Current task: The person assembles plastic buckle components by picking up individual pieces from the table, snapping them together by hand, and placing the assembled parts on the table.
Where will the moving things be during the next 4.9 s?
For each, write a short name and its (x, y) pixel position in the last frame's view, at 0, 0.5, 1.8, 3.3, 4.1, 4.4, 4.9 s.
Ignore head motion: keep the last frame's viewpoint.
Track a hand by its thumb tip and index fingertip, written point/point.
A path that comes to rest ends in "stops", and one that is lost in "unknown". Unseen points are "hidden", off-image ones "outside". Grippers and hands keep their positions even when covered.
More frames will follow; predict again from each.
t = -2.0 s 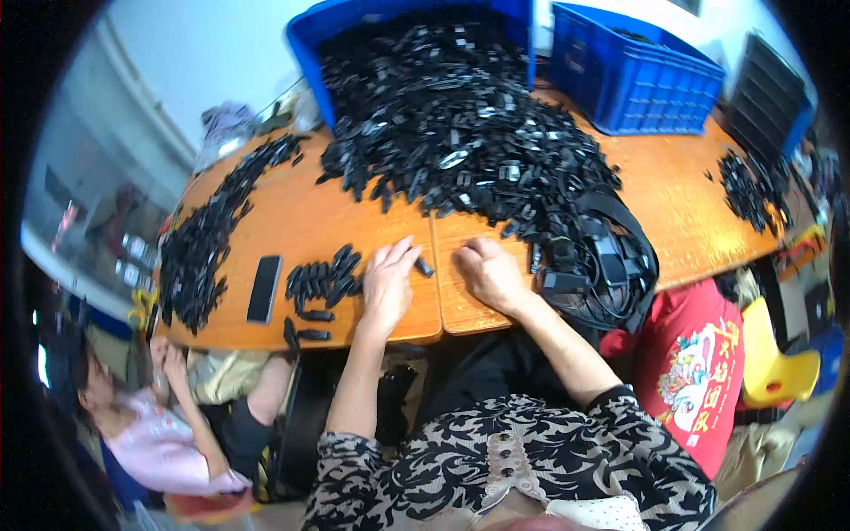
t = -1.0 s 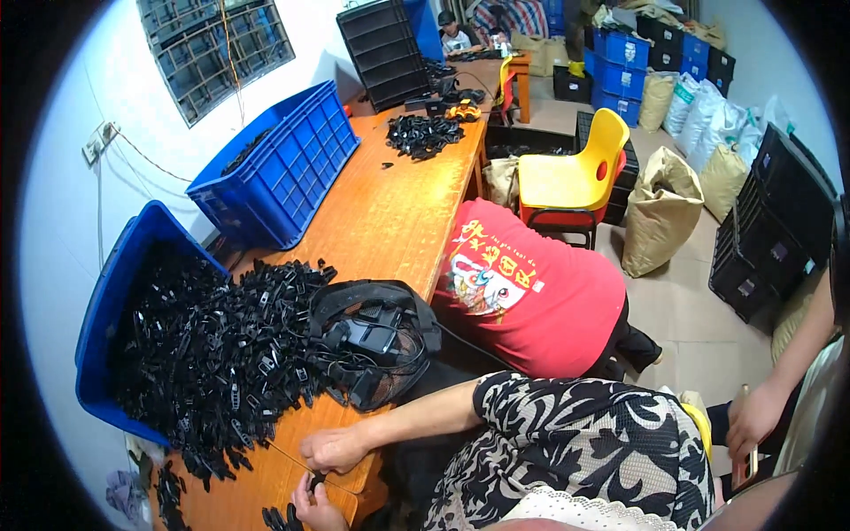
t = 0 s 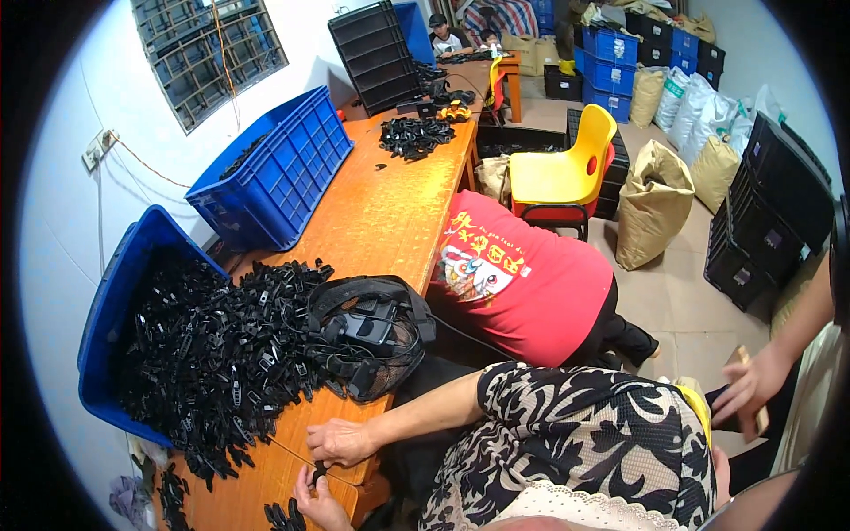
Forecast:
black plastic buckle: (317, 473) (319, 474) (319, 451) (307, 463) stops
right hand: (328, 465)/(330, 458) (327, 467)/(323, 461) (328, 441)/(312, 445) (315, 451)/(309, 445) stops

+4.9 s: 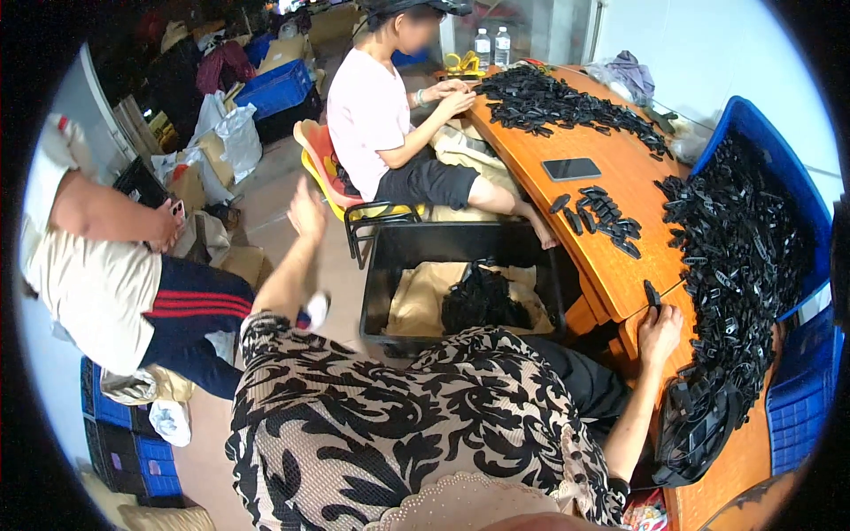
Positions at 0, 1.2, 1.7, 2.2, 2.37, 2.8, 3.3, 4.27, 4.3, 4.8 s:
black plastic buckle: (652, 295) (657, 293) (654, 299) (647, 297) (643, 295) (634, 278) hidden hidden hidden hidden
bunch of black plastic buckles: (599, 215) (599, 215) (599, 215) (599, 215) (599, 215) (603, 224) (581, 233) hidden hidden hidden
black plastic buckle: hidden hidden hidden (628, 249) (628, 249) (628, 249) (628, 249) (618, 224) (614, 221) (598, 210)
left hand: (315, 193)/(303, 175) (261, 215)/(251, 205) (393, 339)/(391, 328) (549, 299)/(560, 284) (617, 299)/(637, 279) (620, 204)/(617, 181) (606, 220)/(608, 219) (610, 230)/(619, 221) (605, 227)/(615, 220) (583, 210)/(595, 205)
right hand: (655, 309)/(663, 308) (660, 308)/(668, 308) (652, 316)/(663, 310) (647, 313)/(653, 315) (642, 307)/(648, 309) (616, 280)/(652, 263) (570, 238)/(612, 220) (680, 308)/(691, 300) (680, 309)/(690, 300) (672, 300)/(680, 282)

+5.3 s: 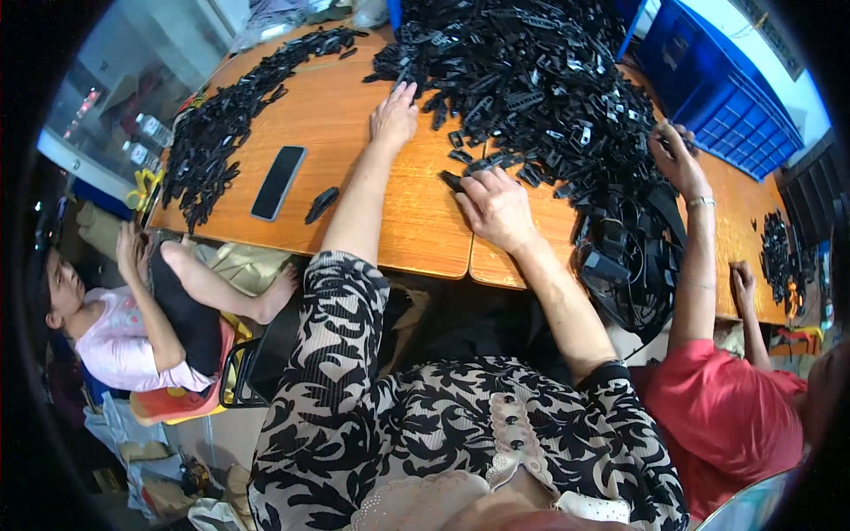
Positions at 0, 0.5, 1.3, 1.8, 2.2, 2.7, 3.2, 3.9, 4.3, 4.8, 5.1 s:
black plastic buckle: (454, 182) (461, 196) (461, 196) (461, 196) (461, 196) (461, 196) (461, 196) (470, 209) (459, 199) (465, 218) (463, 218)
black plastic buckle: hidden (421, 135) (445, 163) (444, 163) (442, 164) (435, 162) (438, 167) (443, 176) stops
small black plastic clip: hidden (515, 183) (493, 190) (498, 187) (492, 188) (488, 184) (505, 192) (507, 195) (501, 188) (504, 187) (487, 209)
left hand: (414, 105)/(413, 84) (412, 152)/(419, 132) (434, 170)/(438, 153) (432, 168)/(434, 152) (428, 167)/(431, 152) (426, 167)/(428, 150) (463, 193)/(463, 180) (463, 214)/(461, 200) (448, 209)/(457, 183) (452, 210)/(477, 199) (456, 219)/(468, 202)
right hand: (466, 193)/(467, 179) (533, 172)/(531, 158) (496, 194)/(501, 192) (505, 190)/(513, 193) (492, 194)/(504, 192) (487, 191)/(500, 187) (505, 192)/(513, 185) (509, 198)/(517, 192) (501, 192)/(509, 188) (499, 195)/(509, 189) (488, 219)/(495, 210)

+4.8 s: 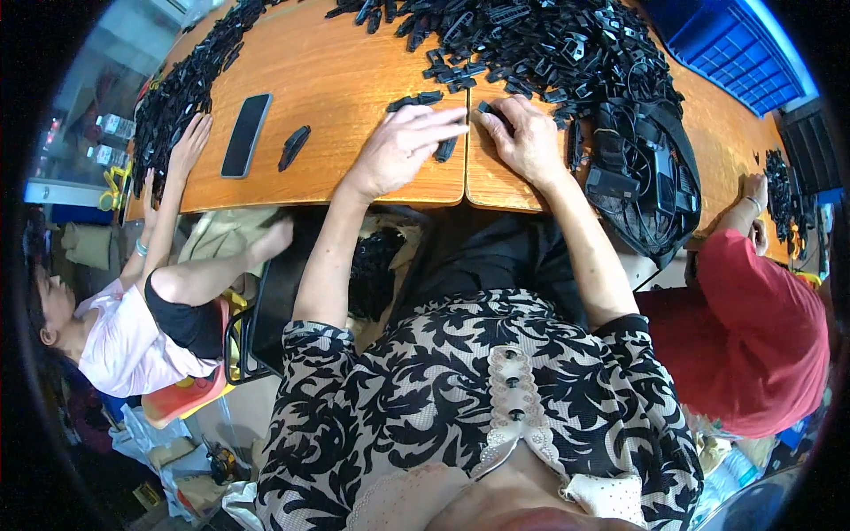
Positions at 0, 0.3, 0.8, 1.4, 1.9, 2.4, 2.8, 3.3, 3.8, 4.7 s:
black plastic buckle: (446, 146) (443, 146) (439, 147) (434, 148) (357, 137) (330, 134) stops
black plastic buckle: (416, 101) (416, 101) (416, 101) (416, 101) (416, 101) (431, 122) (435, 128) (438, 134) (434, 125) (354, 133)
small black plastic clip: (486, 109) (470, 133) (463, 149) hidden hidden hidden hidden hidden hidden hidden
small black plastic clip: hidden hidden hidden hidden (551, 123) (517, 133) (486, 144) (456, 134) hidden hidden
left hand: (431, 139)/(457, 123) (436, 148)/(447, 128) (434, 156)/(443, 126) (435, 156)/(445, 126) (366, 143)/(365, 119) (425, 131)/(431, 105) (427, 137)/(435, 106) (432, 144)/(440, 114) (428, 137)/(436, 111) (468, 134)/(462, 102)
right hand: (481, 117)/(491, 111) (473, 144)/(479, 134) (471, 162)/(480, 155) (459, 160)/(465, 153) (540, 142)/(542, 119) (471, 147)/(480, 136) (497, 156)/(497, 144) (462, 145)/(470, 135) (446, 150)/(446, 134) (519, 100)/(523, 89)

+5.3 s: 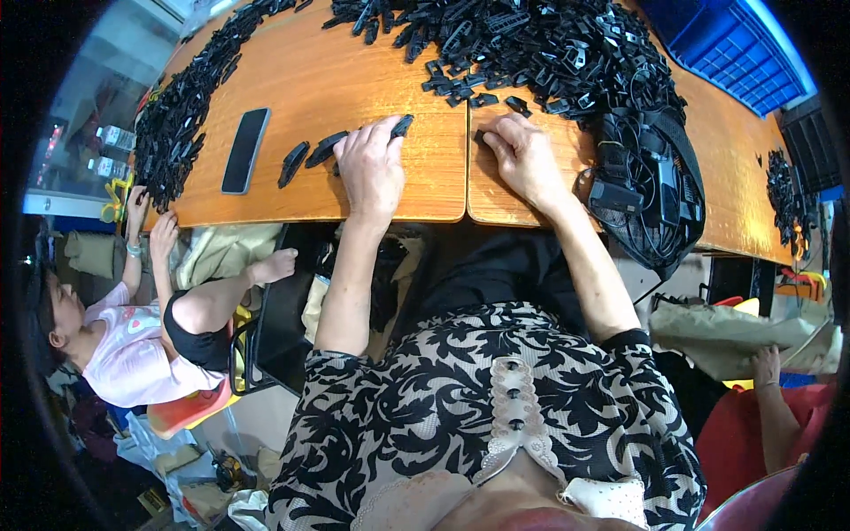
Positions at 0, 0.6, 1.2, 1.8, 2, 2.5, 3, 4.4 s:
black plastic buckle: (400, 127) (444, 159) (445, 152) (447, 127) (436, 150) (429, 141) (464, 148) (466, 143)
small black plastic clip: (481, 137) (456, 154) (470, 149) hidden hidden hidden hidden hidden
left hand: (400, 140)/(396, 115) (435, 169)/(442, 149) (437, 158)/(441, 130) (448, 136)/(452, 105) (436, 151)/(443, 122) (436, 148)/(442, 117) (468, 154)/(473, 135) (468, 147)/(475, 125)
right hand: (493, 136)/(490, 124) (462, 161)/(468, 148) (469, 159)/(472, 143) (463, 135)/(456, 125) (452, 155)/(452, 140) (437, 151)/(442, 128) (483, 152)/(480, 134) (496, 143)/(494, 130)

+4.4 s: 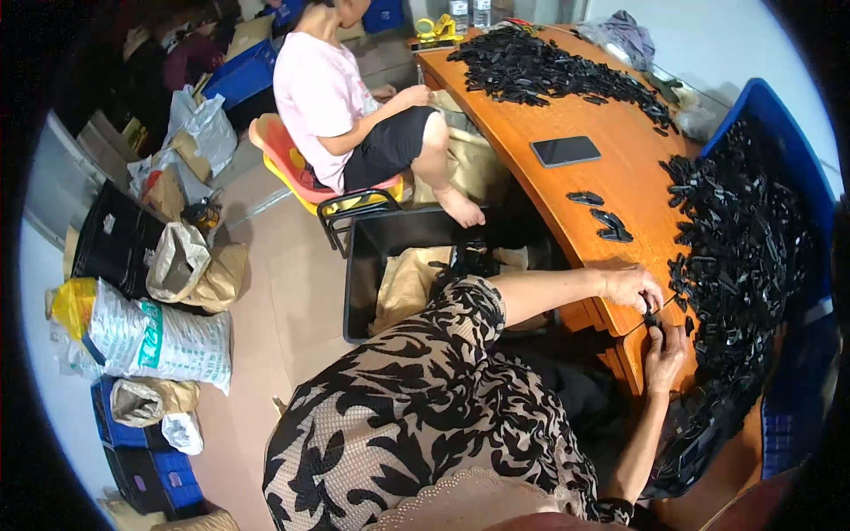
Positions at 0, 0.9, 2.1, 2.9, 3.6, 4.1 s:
black plastic buckle: (649, 311) (654, 319) (652, 302) (646, 273) (639, 247) (639, 247)
black plastic buckle: hidden hidden hidden hidden (656, 280) (649, 304)
small black plastic clip: hidden hidden hidden (677, 300) (673, 323) (674, 319)
left hand: (642, 314)/(657, 309) (642, 328)/(656, 322) (632, 305)/(653, 300) (679, 222)/(691, 216) (640, 283)/(650, 270) (654, 288)/(666, 285)
right hand: (656, 329)/(662, 323) (652, 347)/(660, 336) (635, 313)/(645, 305) (674, 313)/(680, 310) (669, 329)/(677, 329) (668, 324)/(675, 325)

